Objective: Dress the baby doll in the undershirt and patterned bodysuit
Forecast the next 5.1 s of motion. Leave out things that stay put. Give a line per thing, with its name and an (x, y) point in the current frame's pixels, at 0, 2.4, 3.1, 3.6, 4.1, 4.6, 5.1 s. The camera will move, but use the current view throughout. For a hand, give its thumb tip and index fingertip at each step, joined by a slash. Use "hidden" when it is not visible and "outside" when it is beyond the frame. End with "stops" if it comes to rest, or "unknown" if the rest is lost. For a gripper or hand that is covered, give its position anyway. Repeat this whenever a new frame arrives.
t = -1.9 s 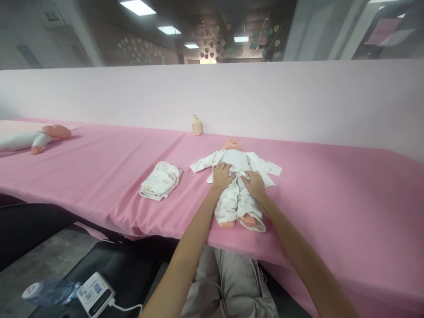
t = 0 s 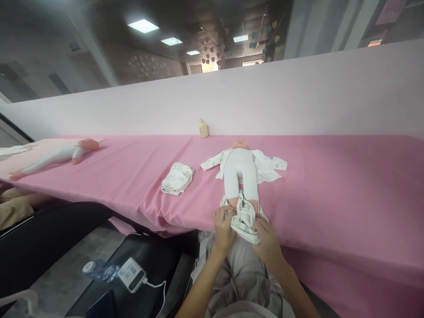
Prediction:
patterned baby pants: (244, 221) (275, 304) (284, 301) (284, 303) outside (251, 252) (255, 276)
right hand: (252, 230)/(253, 236) (303, 298)/(331, 315) (329, 295)/(333, 296) (330, 296)/(338, 296) outside (260, 269)/(265, 251) (268, 284)/(263, 276)

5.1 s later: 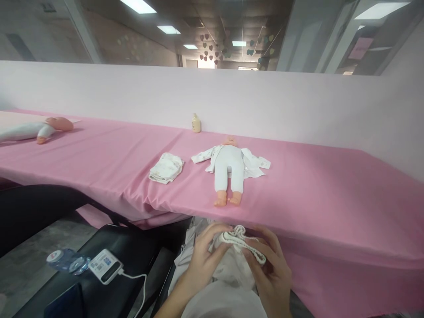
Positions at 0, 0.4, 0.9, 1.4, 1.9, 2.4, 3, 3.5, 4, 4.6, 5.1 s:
patterned baby pants: (237, 247) (238, 255) (237, 259) (256, 240) (295, 190) (241, 252) (221, 221) (173, 131) (183, 151) stops
left hand: (228, 243)/(231, 233) (234, 253)/(230, 246) (227, 259)/(222, 254) (244, 257)/(244, 240) (239, 258)/(241, 242) (234, 253)/(242, 241) (179, 222)/(204, 221) (174, 224)/(191, 220) (197, 208)/(205, 210) (218, 151)/(212, 148) (210, 158)/(202, 154)
right hand: (247, 251)/(244, 244) (246, 256)/(243, 251) (246, 258)/(240, 261) (259, 232)/(258, 227) (332, 147)/(331, 146) outside/(234, 314) (220, 207)/(210, 190) (172, 136)/(173, 126) (218, 147)/(218, 147) (222, 150)/(221, 147) (214, 156)/(214, 153)

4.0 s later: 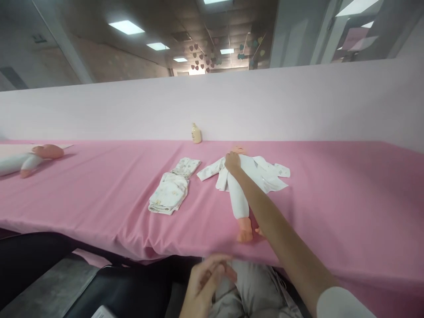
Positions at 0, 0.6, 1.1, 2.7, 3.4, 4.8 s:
left hand: (221, 262)/(231, 259) (227, 163)/(220, 160) (218, 172)/(208, 168) (207, 176)/(207, 171) (230, 174)/(233, 171) (229, 169)/(224, 164)
right hand: (227, 159)/(226, 158) (231, 161)/(229, 158) (223, 170)/(222, 165) (237, 159)/(236, 150) unknown

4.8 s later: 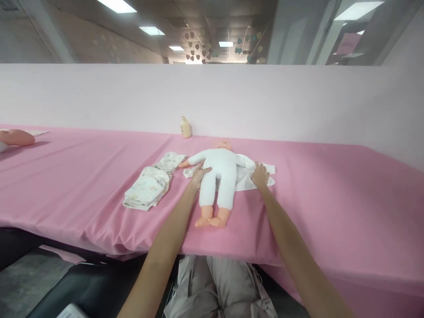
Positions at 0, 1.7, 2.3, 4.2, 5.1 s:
baby doll: (220, 166) (187, 142) (190, 149) (195, 153) (195, 153)
white long-sleeved baby shirt: (248, 176) hidden (243, 175) outside outside
right hand: (255, 174)/(256, 163) (203, 143)/(201, 143) (202, 149)/(201, 152) unknown

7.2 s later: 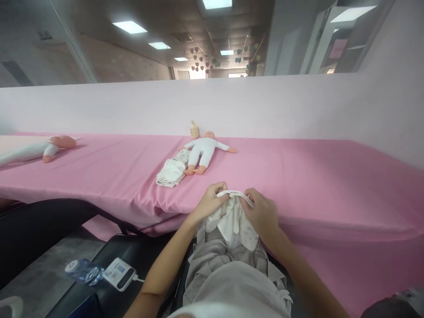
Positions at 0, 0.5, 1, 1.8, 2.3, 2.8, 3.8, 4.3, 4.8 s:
white long-sleeved baby shirt: (233, 216) (233, 242) (229, 237) (244, 286) (248, 287) (241, 265) (192, 176) (181, 156) (181, 156)
yellow-print baby undershirt: (171, 171) (171, 171) (171, 171) (171, 171) (171, 171) (171, 171) (171, 171) (169, 176) (182, 161)
folded patterned bodysuit: hidden hidden hidden hidden hidden hidden hidden (170, 184) (184, 171)
left hand: (231, 197)/(226, 197) (235, 222)/(231, 204) (223, 217)/(216, 219) (203, 265)/(208, 265) (248, 304)/(259, 254) (230, 259)/(233, 254) (177, 216)/(175, 206) (174, 215)/(175, 208) (204, 224)/(210, 217)
right hand: (241, 197)/(243, 201) (240, 226)/(240, 211) unknown

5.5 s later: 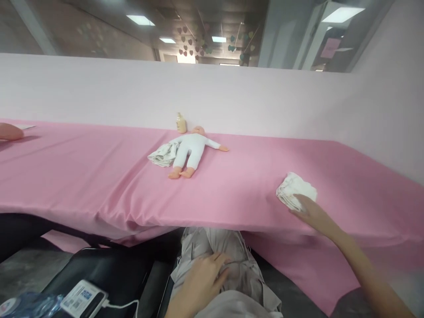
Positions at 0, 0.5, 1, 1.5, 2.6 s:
yellow-print baby undershirt: (295, 190) (280, 183) (284, 184) (244, 120) (223, 164)
folded patterned bodysuit: (291, 201) (279, 193) (277, 189) stops
left hand: (227, 269)/(234, 265) (222, 264)/(229, 258) (230, 250)/(236, 246) (222, 130)/(221, 122) (228, 136)/(229, 136)
right hand: (293, 210)/(291, 197) (294, 199)/(284, 189) (293, 186)/(295, 187) (261, 107)/(256, 106) (229, 132)/(230, 136)

